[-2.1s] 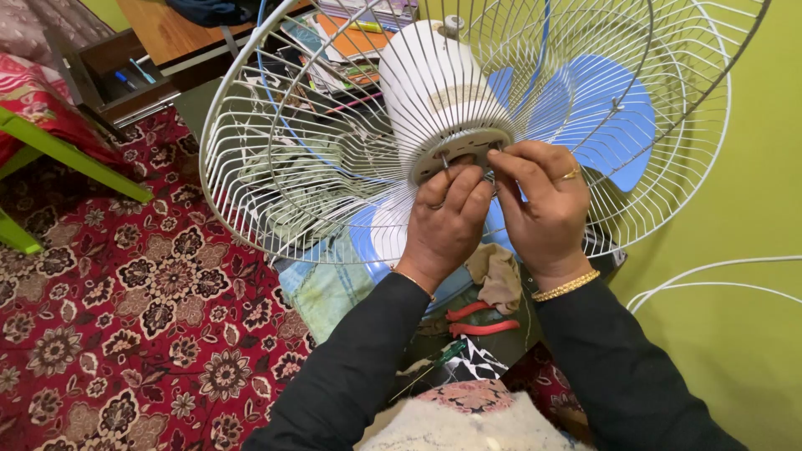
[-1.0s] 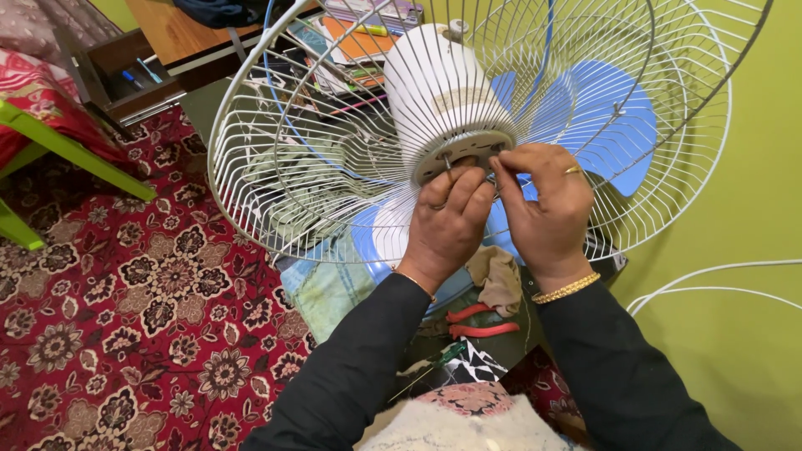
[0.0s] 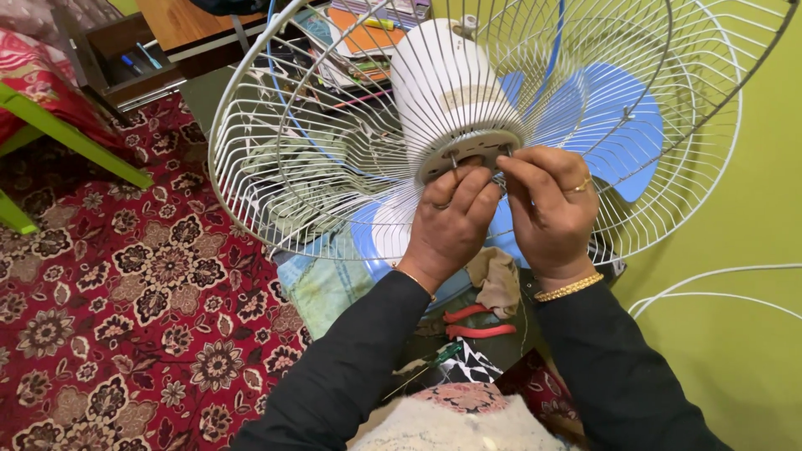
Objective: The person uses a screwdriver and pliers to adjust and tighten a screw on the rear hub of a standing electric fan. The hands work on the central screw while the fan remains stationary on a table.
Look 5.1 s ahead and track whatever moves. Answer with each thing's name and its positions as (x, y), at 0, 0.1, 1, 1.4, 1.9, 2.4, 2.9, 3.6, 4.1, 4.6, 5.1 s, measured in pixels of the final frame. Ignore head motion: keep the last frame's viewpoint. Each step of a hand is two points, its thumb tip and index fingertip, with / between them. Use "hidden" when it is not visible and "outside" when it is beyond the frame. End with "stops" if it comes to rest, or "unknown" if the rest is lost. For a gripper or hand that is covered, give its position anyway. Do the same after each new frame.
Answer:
small metal screw fastener: (501, 158) (501, 160) (492, 192) (489, 190) (491, 190) (489, 188) (488, 188) (489, 186) (490, 179) (492, 181) (497, 184)
left hand: (487, 199)/(495, 187) (487, 198)/(494, 185) (457, 196)/(477, 165) stops
right hand: (507, 169)/(505, 157) (511, 174)/(508, 164) (493, 206)/(504, 194) (492, 202)/(505, 189) (491, 203)/(507, 187) (491, 199)/(503, 188) (490, 198)/(502, 190) (489, 194)/(503, 190) (497, 182)/(492, 195) (504, 184)/(491, 192) (510, 186)/(491, 195)

